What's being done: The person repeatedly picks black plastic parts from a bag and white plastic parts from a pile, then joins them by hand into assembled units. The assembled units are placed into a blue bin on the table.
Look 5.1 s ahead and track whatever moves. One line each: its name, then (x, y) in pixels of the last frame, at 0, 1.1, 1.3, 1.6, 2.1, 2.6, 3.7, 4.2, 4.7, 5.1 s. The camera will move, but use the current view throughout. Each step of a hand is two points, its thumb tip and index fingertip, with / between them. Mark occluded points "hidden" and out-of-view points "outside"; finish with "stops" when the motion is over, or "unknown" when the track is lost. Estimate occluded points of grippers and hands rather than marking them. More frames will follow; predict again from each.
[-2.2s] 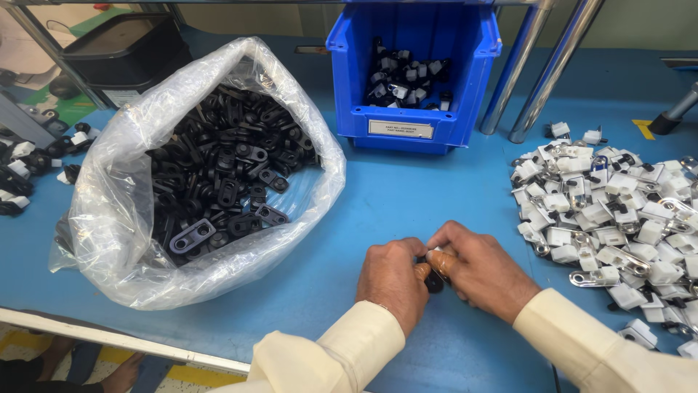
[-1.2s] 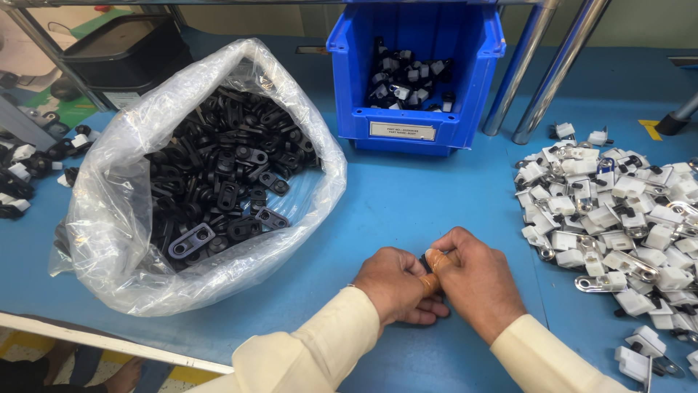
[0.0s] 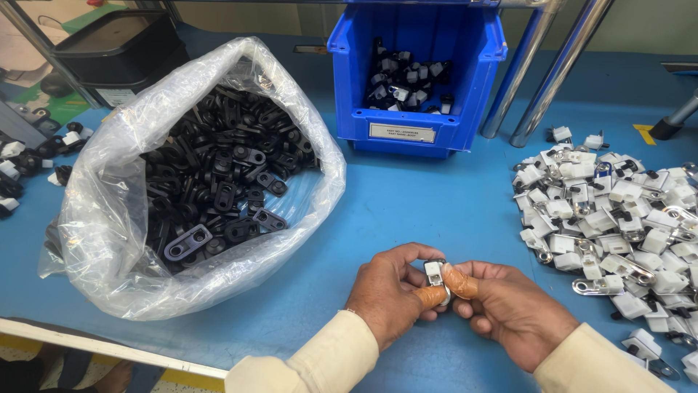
black oval plastic part: (438, 284) (441, 273) (443, 272) (442, 265) (447, 268) (455, 279) (478, 303) stops
white plastic part with metal plate: (435, 275) (435, 272) (435, 269) (442, 266) (448, 270) (458, 279) (477, 306) stops
left hand: (444, 293)/(441, 262) (443, 284)/(438, 256) (445, 282)/(438, 257) (452, 278)/(443, 256) (460, 285)/(446, 260) (477, 292)/(453, 273) (487, 317)/(472, 302) (491, 318)/(476, 317) stops
right hand: (452, 274)/(450, 286) (458, 270)/(449, 280) (470, 259)/(456, 284) (463, 268)/(455, 285) (473, 274)/(466, 288) (485, 277)/(476, 292) (498, 286)/(488, 299) (506, 288)/(492, 310) (507, 286)/(492, 311) (510, 297)/(490, 308)

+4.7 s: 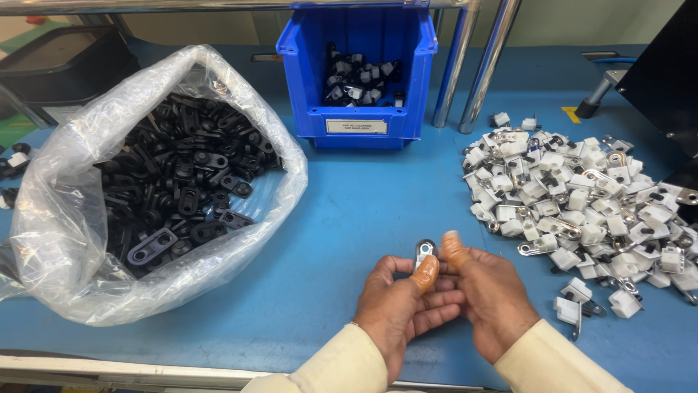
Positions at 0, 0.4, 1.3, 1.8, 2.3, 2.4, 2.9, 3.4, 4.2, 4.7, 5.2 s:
black oval plastic part: (425, 252) (424, 256) (426, 260) (391, 266) hidden hidden hidden hidden hidden hidden hidden
white plastic part with metal plate: (423, 259) (425, 260) (432, 255) (394, 261) hidden hidden hidden hidden hidden hidden hidden
black oval plastic part: (236, 221) (236, 221) (236, 221) (236, 221) (232, 222) (231, 222) (228, 223) (234, 192) (365, 271) (367, 272) (418, 273)
white plastic part with metal plate: (568, 311) (568, 311) (568, 311) (568, 311) (568, 311) (568, 311) (568, 311) (553, 316) (422, 263) (411, 258) (423, 251)
left hand: (432, 259)/(426, 269) (434, 262)/(424, 268) (432, 274)/(423, 251) (392, 279)/(386, 261) (222, 229)/(226, 217) (204, 219)/(208, 208) (216, 216)/(221, 194) (218, 186)/(218, 176) (342, 256)/(338, 242) (346, 258)/(336, 253) (404, 259)/(393, 257)
right hand: (450, 239)/(440, 264) (454, 249)/(440, 264) (454, 252)/(446, 252) (411, 252)/(408, 260) (340, 167)/(339, 167) (382, 216)/(379, 213) (562, 302)/(564, 286) (550, 326)/(569, 306) (422, 274)/(426, 246) (406, 265)/(417, 245) (421, 263)/(426, 244)

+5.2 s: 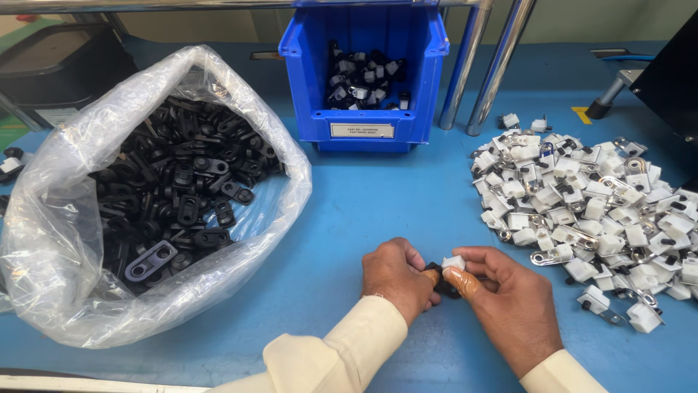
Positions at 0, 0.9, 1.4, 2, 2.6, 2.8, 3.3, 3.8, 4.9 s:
black oval plastic part: (441, 281) (429, 266) (434, 257) (452, 262) (464, 262) (450, 257) (437, 251) (445, 261) (446, 274)
white plastic part with metal plate: (454, 264) (446, 265) (447, 254) (472, 255) (472, 244) (461, 236) (451, 242) (453, 251) (443, 270)
left hand: (434, 273)/(421, 271) (422, 262)/(426, 268) (433, 263)/(425, 262) (448, 283)/(450, 280) (456, 253)/(454, 267) (446, 254)/(432, 253) (446, 262)/(430, 251) (451, 257)/(446, 269) (452, 284)/(439, 257)
right hand: (451, 277)/(455, 255) (442, 278)/(441, 255) (438, 267)/(440, 240) (465, 253)/(454, 246) (468, 249)/(457, 233) (451, 242)/(446, 229) (445, 236)/(448, 244) (445, 240)/(448, 247) (459, 258)/(455, 269)

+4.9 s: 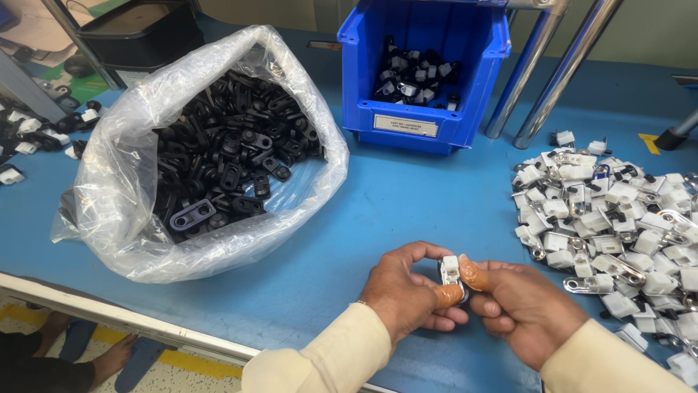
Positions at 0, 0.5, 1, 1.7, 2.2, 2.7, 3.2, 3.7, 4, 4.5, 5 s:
black oval plastic part: (456, 281) (441, 278) (439, 270) (444, 270) (452, 289) (477, 287) (481, 285) (481, 281) (490, 277) (485, 268) (470, 264)
white plastic part with metal plate: (450, 271) (439, 271) (442, 264) (445, 269) (452, 289) (477, 288) (484, 284) (482, 282) (491, 278) (487, 267) (470, 264)
left hand: (459, 289)/(451, 261) (442, 287)/(433, 259) (449, 282)/(437, 257) (459, 282)/(441, 266) (465, 296)/(449, 277) (475, 289)/(464, 290) (480, 294)/(468, 293) (480, 296)/(473, 293) (489, 291)/(481, 287) (490, 267)/(480, 283) (476, 260)/(467, 280)
right hand: (473, 267)/(468, 279) (470, 258)/(457, 278) (464, 273)/(455, 291) (475, 275)/(465, 290) (475, 286)/(472, 294) (505, 268)/(490, 281) (505, 262)/(485, 285) (495, 270)/(488, 286) (520, 262)/(496, 279) (511, 265)/(494, 276) (490, 281)/(471, 284)

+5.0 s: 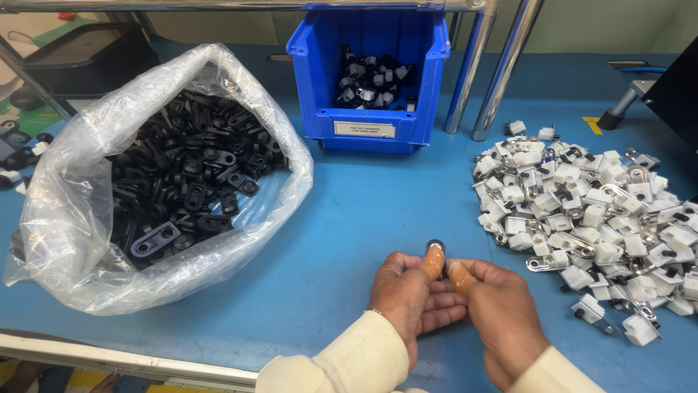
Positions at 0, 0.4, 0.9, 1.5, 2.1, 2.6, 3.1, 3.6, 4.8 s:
black oval plastic part: (435, 251) (439, 263) (437, 263) (424, 260) (420, 263) (379, 257) hidden hidden hidden
white plastic part with metal plate: (435, 251) (437, 255) (438, 261) (430, 262) (421, 264) (384, 252) hidden hidden hidden
black oval plastic part: (213, 224) (213, 224) (213, 224) (213, 224) (213, 224) (213, 224) (227, 198) (241, 174) (324, 205)
white plastic part with metal plate: (640, 330) (640, 330) (640, 330) (640, 330) (640, 330) (640, 330) (640, 330) (640, 330) (492, 283)
left hand: (437, 246)/(434, 267) (437, 265)/(433, 271) (436, 253)/(433, 271) (424, 249)/(423, 269) (432, 278)/(410, 250) (382, 264)/(375, 252) (241, 188)/(241, 187) (242, 178)/(241, 153) (308, 185)/(319, 187)
right hand: (455, 265)/(439, 271) (456, 255)/(447, 260) (466, 248)/(454, 268) (444, 288)/(431, 278) (443, 256)/(431, 252) (405, 244)/(395, 248) (385, 144)/(384, 145) (618, 271)/(620, 259) (497, 305)/(494, 282)

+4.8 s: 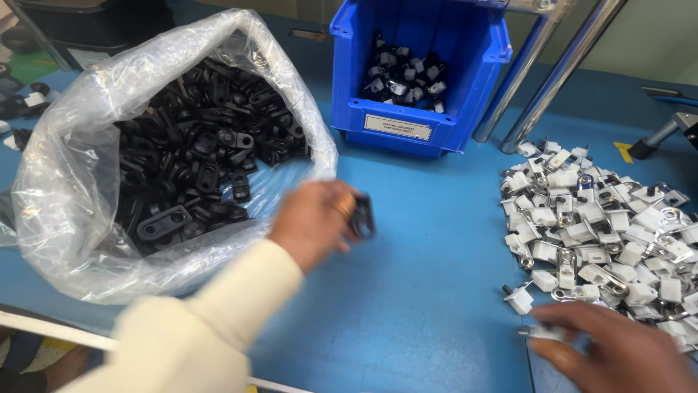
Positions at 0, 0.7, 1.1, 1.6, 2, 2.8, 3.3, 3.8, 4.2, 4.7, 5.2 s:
black oval plastic part: (361, 216) (373, 272) (406, 276) (418, 281) (419, 277) (418, 269) (423, 271) (422, 278) (421, 283) (415, 265) (419, 265)
white plastic part with metal plate: (549, 333) (465, 305) (460, 289) (446, 286) (444, 280) (447, 274) (462, 273) (471, 281) (464, 288) (453, 270) (454, 262)
left hand: (353, 196)/(362, 197) (365, 271)/(364, 260) (392, 271)/(389, 264) (420, 292)/(403, 297) (419, 286)/(413, 294) (420, 276)/(414, 287) (436, 286)/(413, 277) (439, 291)/(421, 291) (422, 274)/(419, 291) (416, 278)/(409, 275) (422, 280)/(420, 281)
right hand: (533, 345)/(528, 317) (453, 313)/(471, 290) (452, 299)/(460, 275) (432, 290)/(442, 264) (433, 286)/(437, 261) (427, 278)/(428, 252) (445, 278)/(439, 260) (446, 282)/(446, 262) (442, 291)/(435, 267) (426, 274)/(424, 247) (444, 259)/(428, 247)

